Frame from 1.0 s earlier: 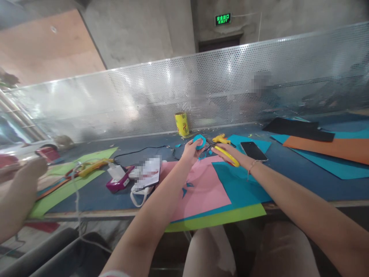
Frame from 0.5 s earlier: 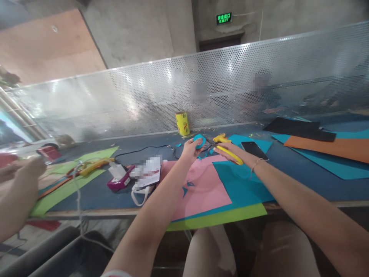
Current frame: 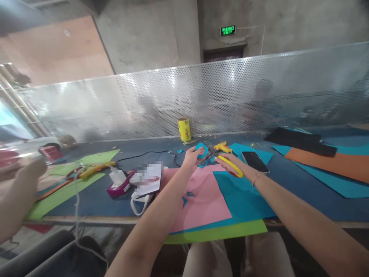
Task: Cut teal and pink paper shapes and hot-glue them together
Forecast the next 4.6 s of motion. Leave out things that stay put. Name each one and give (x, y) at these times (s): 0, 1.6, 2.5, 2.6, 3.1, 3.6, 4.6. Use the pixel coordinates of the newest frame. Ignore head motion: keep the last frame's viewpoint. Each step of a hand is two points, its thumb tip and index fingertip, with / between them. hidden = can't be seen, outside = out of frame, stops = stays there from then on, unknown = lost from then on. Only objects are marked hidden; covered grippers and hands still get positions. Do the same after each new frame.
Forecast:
teal paper circle with pink center: (202, 150) (200, 151) (211, 159) (212, 159) (213, 159) (207, 156) (204, 152)
left hand: (206, 148)/(201, 151) (206, 148)/(200, 152) (216, 159)/(214, 158) (217, 159)/(214, 159) (218, 163)/(216, 162) (213, 156)/(207, 157) (209, 152)/(204, 154)
right hand: (214, 160)/(221, 164) (217, 161)/(223, 163) (217, 160)/(218, 151) stops

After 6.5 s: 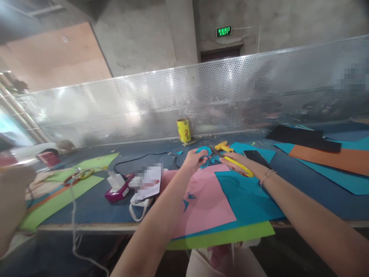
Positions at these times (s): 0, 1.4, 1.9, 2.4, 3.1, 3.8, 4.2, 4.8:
yellow-handled scissors: (229, 160) (231, 160) (231, 160) (231, 160) (233, 160) (237, 160) stops
left hand: (209, 153)/(206, 154) (211, 154)/(207, 154) (213, 153)/(207, 154) (212, 153)/(207, 154) (215, 158)/(209, 158) (216, 158)/(210, 158) (218, 160)/(210, 161) (217, 161)/(210, 161)
right hand: (217, 161)/(227, 165) (220, 160)/(222, 163) (219, 161)/(225, 164) (219, 161)/(226, 164) (223, 163)/(226, 165) (227, 162)/(226, 162) (227, 165)/(226, 164) (228, 166)/(227, 165)

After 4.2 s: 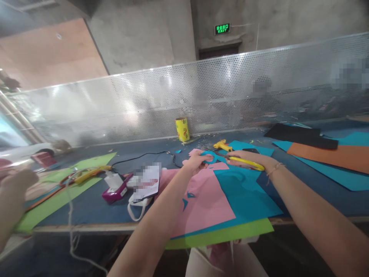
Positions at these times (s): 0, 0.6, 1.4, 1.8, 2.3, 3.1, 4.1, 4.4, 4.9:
yellow-handled scissors: (236, 159) (236, 160) (231, 150) (236, 147) (238, 148) (261, 140) (232, 153) (234, 150) (230, 153)
teal paper circle with pink center: (208, 157) (208, 157) (211, 153) (210, 149) (203, 147) (188, 144) (215, 155) stops
left hand: (217, 158)/(209, 159) (216, 159)/(209, 159) (212, 151)/(207, 154) (212, 152)/(208, 152) (206, 148)/(200, 151) (191, 144)/(188, 146) (219, 157)/(212, 158) stops
right hand: (226, 163)/(225, 163) (227, 164)/(226, 164) (225, 154)/(226, 147) (226, 151)/(230, 144) (231, 152)/(232, 146) (252, 137)/(258, 134) (219, 157)/(225, 150) (221, 156)/(227, 149) (218, 158)/(223, 152)

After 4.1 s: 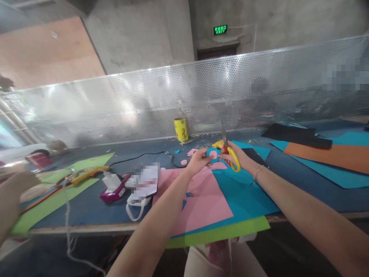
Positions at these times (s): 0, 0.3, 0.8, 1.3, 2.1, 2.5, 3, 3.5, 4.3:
yellow-handled scissors: (229, 152) (232, 150) (227, 153) (227, 152) (226, 154) (230, 154) (226, 161) stops
teal paper circle with pink center: (213, 155) (212, 154) (213, 155) (213, 155) (215, 158) (201, 147) (199, 145) (200, 146) (202, 149)
right hand: (217, 157)/(223, 150) (219, 155)/(225, 149) (216, 158)/(221, 152) (216, 157)/(220, 150) (218, 158)/(220, 152) (220, 154)/(223, 151) (214, 159)/(217, 158) (213, 159)/(220, 161) (212, 157)/(217, 161)

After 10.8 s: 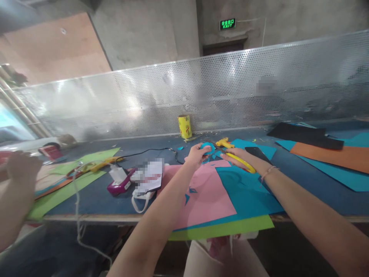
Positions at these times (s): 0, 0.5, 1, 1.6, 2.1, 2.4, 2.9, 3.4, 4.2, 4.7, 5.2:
yellow-handled scissors: (233, 157) (234, 158) (235, 157) (231, 151) (229, 152) (228, 153) (231, 150) (234, 149) (242, 145) (234, 148) (230, 153)
teal paper circle with pink center: (208, 148) (208, 149) (208, 150) (206, 149) (212, 150) (214, 152) (217, 150) (221, 148) (228, 140) (220, 147) (217, 151)
left hand: (214, 148)/(208, 149) (215, 149)/(209, 150) (215, 150)/(209, 150) (211, 147)/(206, 147) (217, 148)/(211, 150) (219, 150)/(213, 150) (222, 155)/(220, 154) (216, 159)/(214, 159) (195, 143)/(196, 146) (216, 147)/(215, 147) (217, 148)/(213, 152)
right hand: (219, 155)/(229, 161) (220, 155)/(228, 161) (221, 156)/(227, 161) (222, 151)/(228, 153) unknown

